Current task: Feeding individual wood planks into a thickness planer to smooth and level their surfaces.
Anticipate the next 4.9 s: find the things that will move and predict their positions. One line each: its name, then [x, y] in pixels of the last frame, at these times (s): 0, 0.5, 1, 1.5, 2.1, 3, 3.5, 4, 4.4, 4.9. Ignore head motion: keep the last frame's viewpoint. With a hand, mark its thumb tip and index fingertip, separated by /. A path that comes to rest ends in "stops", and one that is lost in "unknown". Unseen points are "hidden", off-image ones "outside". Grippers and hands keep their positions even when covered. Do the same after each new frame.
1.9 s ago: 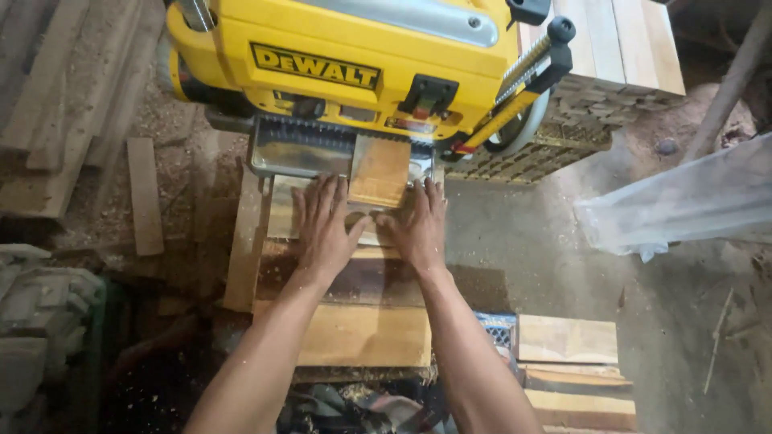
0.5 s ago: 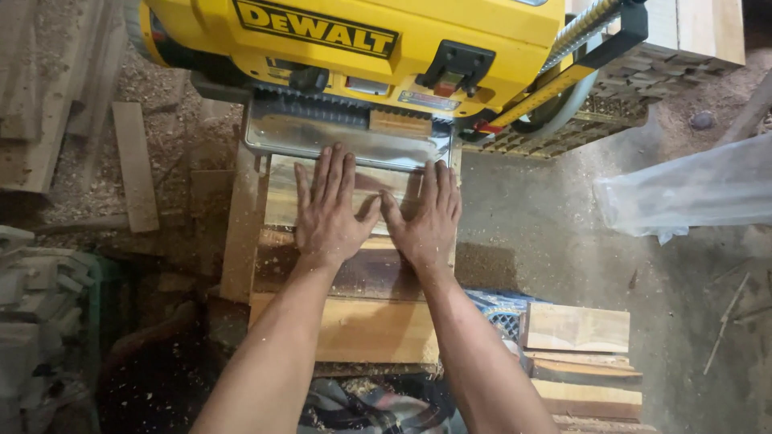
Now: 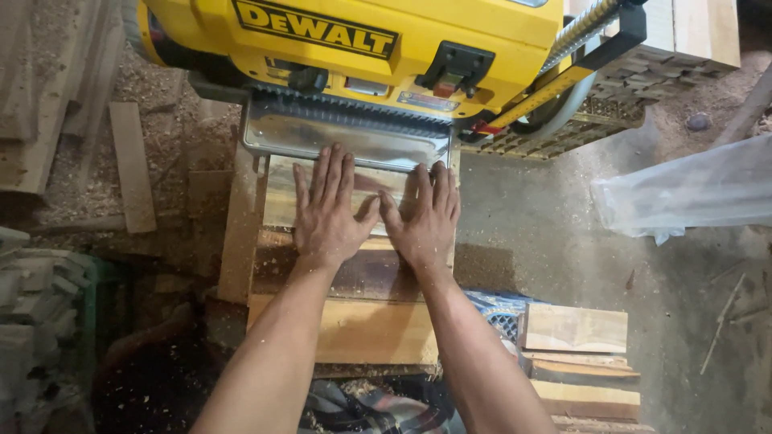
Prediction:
pale wood plank: [577, 328] [577, 328] [577, 328] [577, 328] [577, 328] [577, 328] [577, 328] [577, 328] [577, 328] [586, 340]
left hand: [379, 200]/[351, 153] [379, 198]/[351, 154] [379, 199]/[352, 154] [379, 199]/[352, 154] [379, 201]/[352, 151] [368, 174]/[350, 184] [508, 271]/[511, 226] [384, 266]/[369, 220] [545, 336]/[541, 316] [550, 348]/[551, 332]
right hand: [379, 198]/[421, 165] [379, 198]/[420, 165] [380, 199]/[418, 166] [379, 199]/[420, 165] [380, 199]/[426, 164] [416, 249]/[446, 220] [405, 247]/[429, 219] [427, 241]/[443, 218] [550, 346]/[557, 341] [553, 359]/[560, 356]

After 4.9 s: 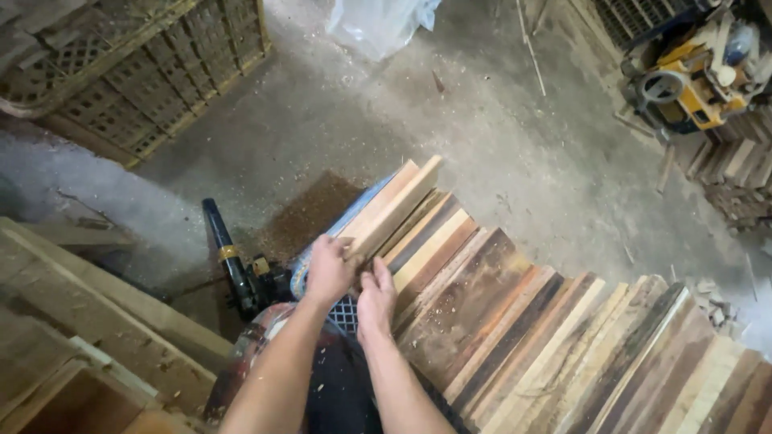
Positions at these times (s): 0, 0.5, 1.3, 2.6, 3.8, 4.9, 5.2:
pale wood plank: [392, 211] [367, 232] outside outside outside outside outside
left hand: [360, 258]/[353, 242] [341, 258]/[333, 254] outside outside outside outside outside
right hand: [362, 271]/[374, 255] [374, 265]/[376, 252] outside outside outside outside outside

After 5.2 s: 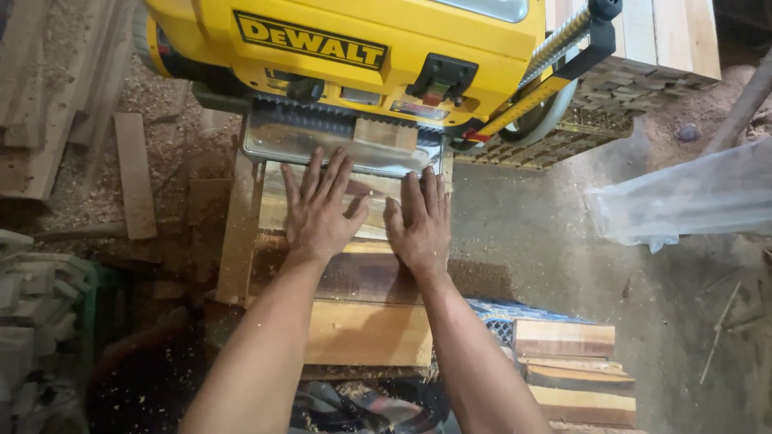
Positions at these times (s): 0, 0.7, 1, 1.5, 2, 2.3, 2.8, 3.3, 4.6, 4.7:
left hand: [366, 197]/[350, 157] [365, 197]/[352, 154] [367, 198]/[352, 158] [366, 197]/[352, 152] [366, 196]/[354, 157] [367, 196]/[352, 157] [367, 197]/[352, 157] [365, 197]/[350, 151] [294, 182]/[275, 148] [293, 187]/[276, 151]
right hand: [387, 204]/[410, 174] [386, 201]/[416, 170] [386, 204]/[413, 173] [387, 203]/[415, 172] [389, 205]/[415, 172] [388, 204]/[411, 173] [387, 202]/[410, 173] [388, 203]/[417, 168] [309, 209]/[329, 172] [306, 222]/[318, 184]

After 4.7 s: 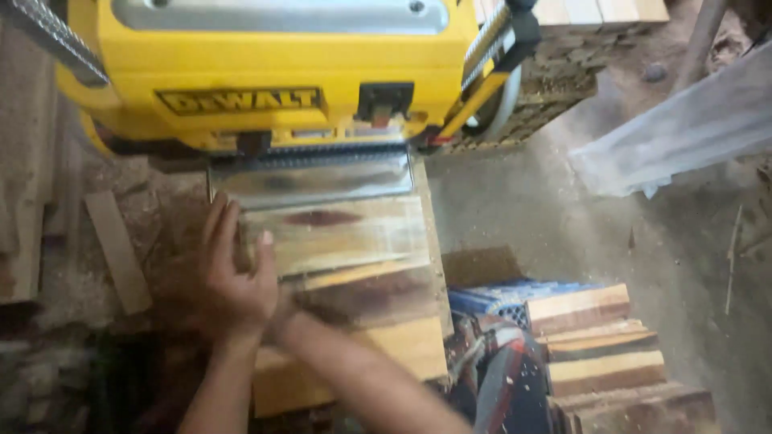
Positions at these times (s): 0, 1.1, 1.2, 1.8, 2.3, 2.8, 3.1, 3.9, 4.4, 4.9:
narrow two-tone cream and reddish plank: [578, 310] [578, 310] [581, 307] [583, 316] [586, 310] [495, 239] [389, 241] [363, 214] [360, 181] [362, 174]
left hand: [265, 235]/[238, 206] [559, 332]/[555, 315] [552, 325]/[543, 308] [566, 324]/[559, 323] [609, 331]/[585, 320] [489, 316]/[467, 295] [387, 338]/[367, 313] [370, 300]/[347, 266] [356, 230]/[334, 204] [351, 214]/[329, 195]
right hand: [292, 260]/[294, 220] [585, 347]/[585, 334] [578, 349]/[581, 337] [576, 350]/[579, 344] [609, 353]/[605, 347] [514, 331]/[519, 304] [416, 340]/[421, 306] [380, 289]/[392, 253] [373, 220]/[381, 193] [375, 210]/[392, 184]

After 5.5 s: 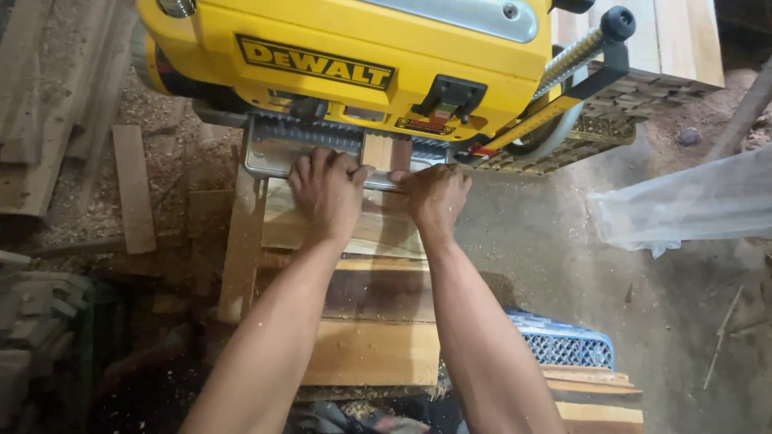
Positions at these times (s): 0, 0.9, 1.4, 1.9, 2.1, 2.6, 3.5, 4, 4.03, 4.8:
left hand: [369, 168]/[352, 173] [379, 196]/[372, 155] [393, 213]/[367, 164] [381, 232]/[365, 185] stops
right hand: [400, 180]/[423, 188] [384, 200]/[402, 157] [390, 225]/[398, 190] [388, 230]/[407, 193] [385, 224]/[407, 191] stops

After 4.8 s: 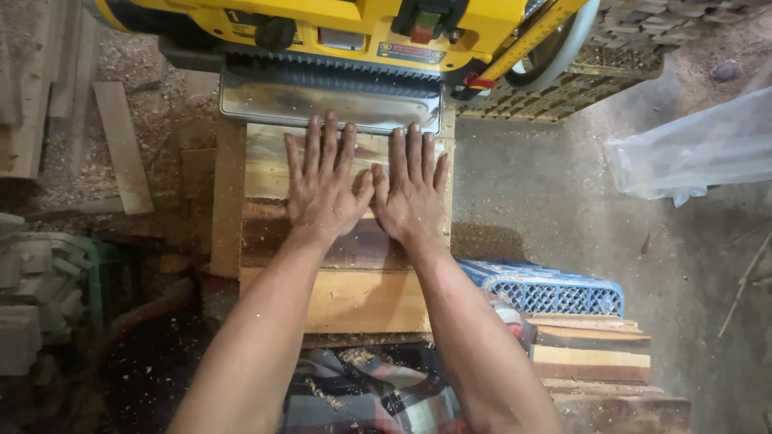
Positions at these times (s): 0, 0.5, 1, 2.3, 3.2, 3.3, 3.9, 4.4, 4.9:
wide plank with brown and yellow faces: [618, 415] [618, 415] [618, 415] outside [599, 403] [604, 406] [612, 379] [600, 326] [431, 246]
left hand: [370, 172]/[352, 125] [371, 176]/[354, 126] [437, 247]/[403, 187] outside/[621, 432] [568, 407]/[578, 373] [574, 407]/[583, 378] [589, 398]/[594, 402] [537, 387]/[544, 346] [393, 337]/[384, 291]
right hand: [374, 169]/[398, 131] [374, 203]/[390, 165] [439, 300]/[459, 269] outside outside/[574, 412] outside/[582, 419] [585, 431]/[588, 408] [558, 405]/[576, 377] [440, 342]/[453, 299]

